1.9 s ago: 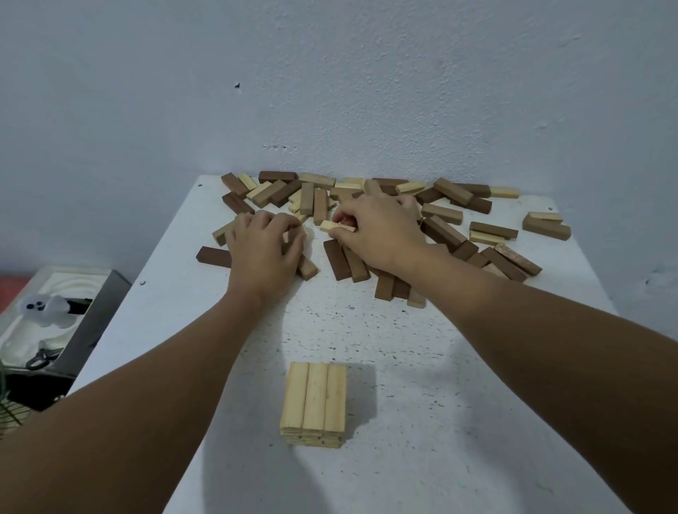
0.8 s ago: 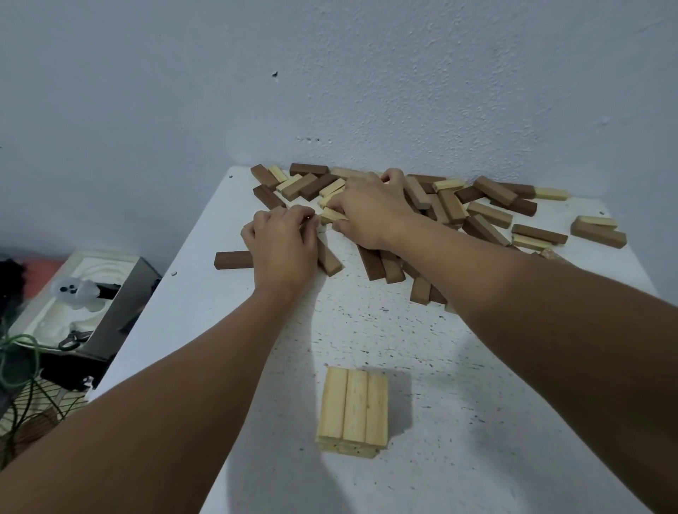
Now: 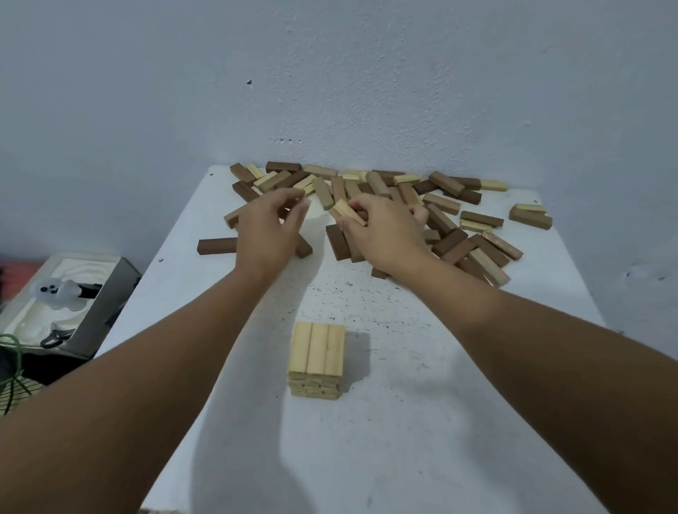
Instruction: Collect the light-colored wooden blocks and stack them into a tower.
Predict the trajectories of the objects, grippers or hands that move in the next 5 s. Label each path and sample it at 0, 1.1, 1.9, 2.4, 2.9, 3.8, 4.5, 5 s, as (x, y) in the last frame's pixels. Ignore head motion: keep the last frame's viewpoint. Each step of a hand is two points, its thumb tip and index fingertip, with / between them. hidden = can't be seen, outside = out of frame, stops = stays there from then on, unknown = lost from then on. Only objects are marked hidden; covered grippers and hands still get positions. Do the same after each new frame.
light wooden block: (302, 199) (450, 407) (445, 414) (452, 415) (447, 409) (457, 385) (459, 384) (460, 379)
light wooden block: (341, 216) (472, 405) (465, 411) (461, 407) (460, 410) (457, 397) stops
light wooden block: (350, 212) (480, 394) (479, 407) (476, 403) (476, 407) (456, 409) stops
left hand: (304, 200)/(303, 193) (456, 391)/(446, 372) (443, 398)/(440, 388) (490, 452)/(452, 391) (483, 438)/(448, 390) (454, 430)/(429, 355) (447, 421)/(429, 364) (447, 415)/(428, 351)
right hand: (343, 206)/(345, 207) (484, 389)/(480, 391) (490, 400)/(487, 393) (482, 410)/(486, 374) (480, 408)/(490, 393) (485, 413)/(484, 376) (479, 416)/(478, 377) (480, 417)/(487, 363)

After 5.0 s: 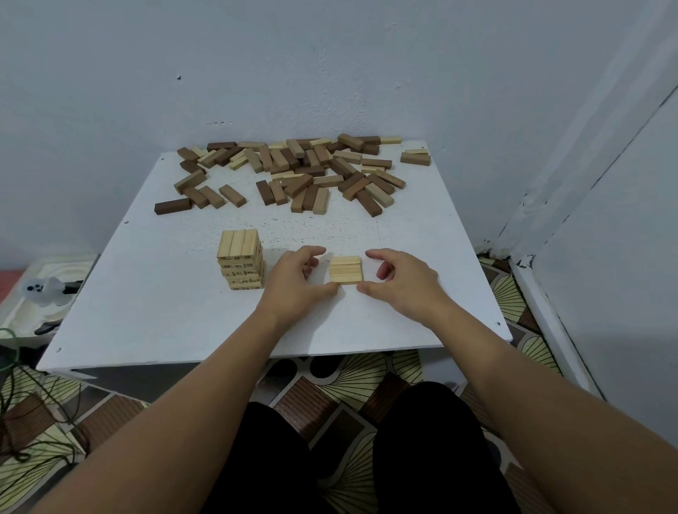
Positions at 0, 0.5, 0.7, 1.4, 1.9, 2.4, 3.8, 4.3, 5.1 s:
light wooden block: (345, 260) (344, 260) (345, 261) (344, 261) (344, 261) (345, 261) (252, 212) (233, 226) (232, 229)
light wooden block: (345, 268) (344, 269) (345, 269) (344, 270) (344, 270) (345, 269) (253, 223) (234, 235) (235, 238)
light wooden block: (346, 278) (344, 278) (346, 279) (345, 279) (345, 279) (345, 277) (253, 233) (233, 245) (234, 248)
left hand: (337, 283)/(324, 246) (339, 283)/(333, 249) (338, 285)/(326, 256) (334, 285)/(325, 270) (334, 285)/(326, 271) (340, 284)/(330, 243) (246, 239)/(245, 204) (223, 251)/(227, 216) (220, 253)/(226, 219)
right hand: (359, 279)/(367, 249) (355, 280)/(356, 246) (357, 282)/(364, 246) (359, 283)/(364, 274) (356, 282)/(360, 273) (358, 279)/(357, 243) (264, 236)/(258, 204) (238, 246)/(237, 224) (236, 250)/(241, 221)

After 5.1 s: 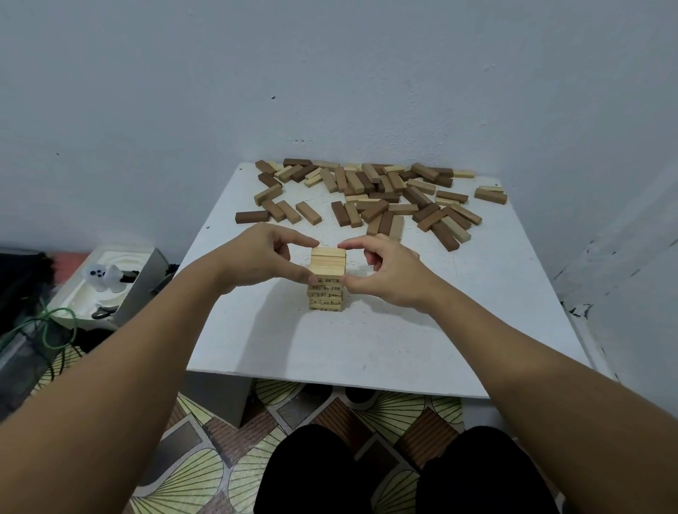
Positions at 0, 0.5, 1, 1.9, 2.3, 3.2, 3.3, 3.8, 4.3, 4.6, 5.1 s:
light wooden block: hidden hidden hidden (284, 170) (284, 170) (284, 170) (286, 168) (286, 172) (287, 181) (288, 164) (341, 165)
light wooden block: (314, 180) (314, 180) (314, 180) (314, 180) (314, 180) (306, 192) (305, 193) (309, 194) (310, 194) (319, 182) (364, 196)
light wooden block: (312, 174) (312, 174) (312, 174) (312, 174) (312, 174) (306, 184) (305, 185) (307, 185) (310, 187) (320, 173) (367, 187)
left hand: (316, 275)/(320, 241) (314, 274)/(317, 241) (315, 274)/(317, 245) (281, 204)/(284, 195) (297, 194)/(288, 182) (275, 173)/(273, 170) (277, 173)/(281, 171) (288, 170)/(281, 170) (290, 179)/(277, 176) (289, 162)/(282, 163) (340, 163)/(337, 167)
right hand: (339, 275)/(336, 245) (342, 277)/(339, 242) (340, 276)/(337, 244) (351, 214)/(344, 210) (322, 192)/(318, 187) (309, 186)/(313, 181) (308, 186)/(312, 183) (312, 191)/(315, 183) (306, 197)/(319, 189) (317, 184)/(326, 173) (360, 196)/(374, 193)

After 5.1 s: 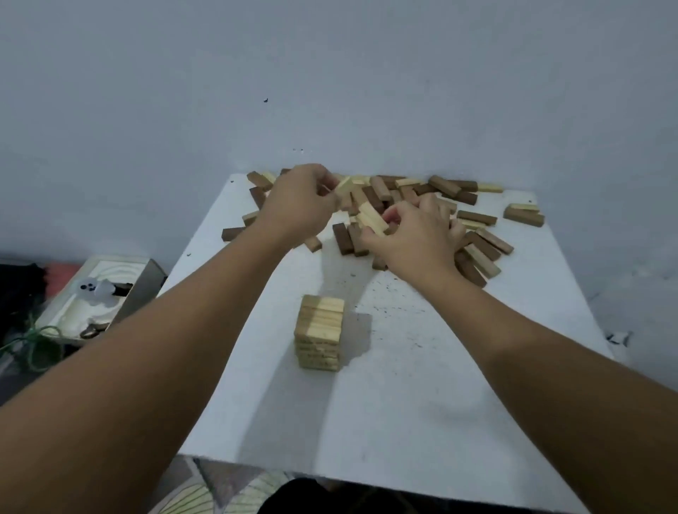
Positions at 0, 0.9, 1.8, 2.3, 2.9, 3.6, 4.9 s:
light wooden block: (342, 188) (456, 375) (434, 373) (431, 367) (434, 362) stops
light wooden block: (370, 226) (477, 387) (454, 384) (445, 368) (447, 364) stops
light wooden block: (374, 215) (486, 374) (457, 366) stops
left hand: (340, 186)/(337, 190) (468, 369)/(449, 365) (471, 409)/(438, 344) (442, 383)/(433, 340) (456, 395)/(434, 351) (445, 387)/(423, 322) (442, 381)/(439, 336)
right hand: (364, 226)/(382, 221) (482, 378)/(492, 375) (466, 401)/(457, 355) (461, 385)/(471, 360) (456, 380)/(460, 340) (457, 387)/(458, 336) (451, 383)/(452, 336)

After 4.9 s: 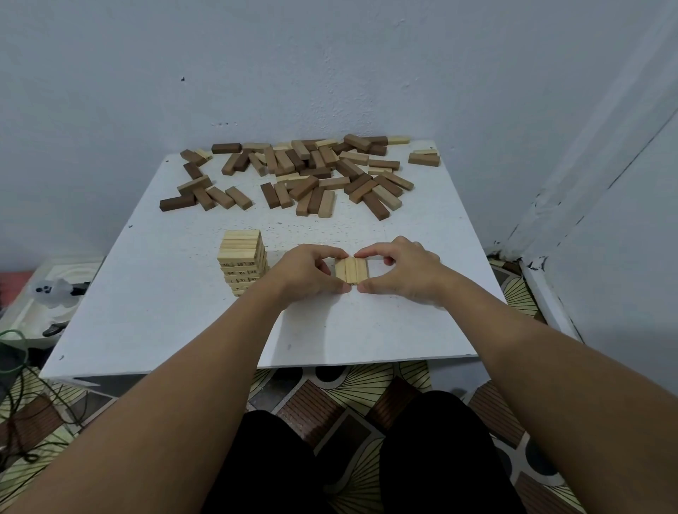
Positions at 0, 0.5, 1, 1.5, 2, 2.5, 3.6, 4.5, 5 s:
light wooden block: (341, 270) (341, 271) (341, 270) (345, 243) (252, 218) (224, 236) stops
light wooden block: (351, 270) (351, 271) (352, 270) (356, 242) (265, 218) (236, 236) stops
light wooden block: (361, 270) (362, 270) (362, 269) (367, 241) (277, 217) (248, 235) stops
left hand: (350, 286)/(348, 255) (351, 285)/(348, 254) (351, 285)/(350, 256) (354, 257)/(356, 224) (265, 236)/(270, 192) (230, 251)/(238, 210) (230, 251)/(238, 217) (226, 257)/(232, 221) (226, 259)/(232, 223)
right hand: (354, 285)/(356, 252) (353, 284)/(354, 251) (352, 281)/(354, 249) (356, 254)/(356, 222) (253, 237)/(258, 200) (230, 246)/(236, 213) (230, 251)/(237, 222) (230, 258)/(241, 226) (229, 258)/(242, 226)

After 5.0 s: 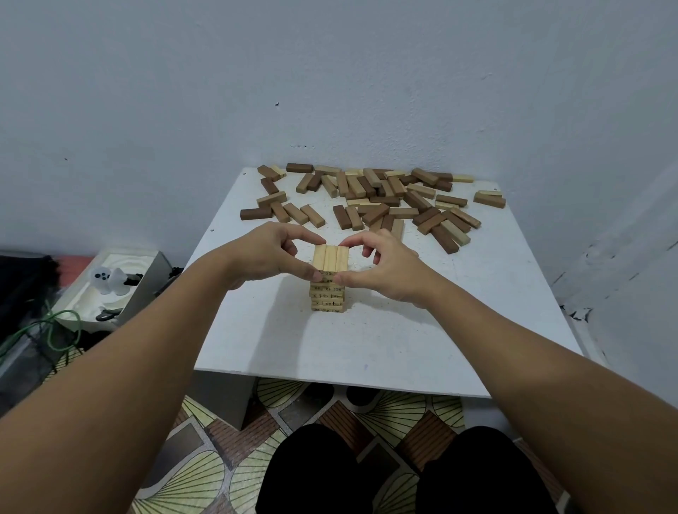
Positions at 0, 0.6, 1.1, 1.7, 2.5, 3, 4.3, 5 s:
light wooden block: (279, 170) (279, 170) (279, 170) (279, 170) (293, 187) (303, 198) stops
left hand: (322, 275)/(326, 242) (323, 257)/(322, 227) (298, 204)/(293, 194) (292, 182)/(281, 184) (302, 191)/(295, 190) (306, 192)/(303, 190) (301, 191)/(298, 190) (301, 191)/(296, 188)
right hand: (331, 276)/(337, 246) (348, 238)/(345, 232) (346, 219)/(345, 217) (344, 201)/(339, 202) (353, 199)/(346, 199) (340, 189)/(337, 180) (352, 186)/(345, 183) (352, 182)/(344, 180)

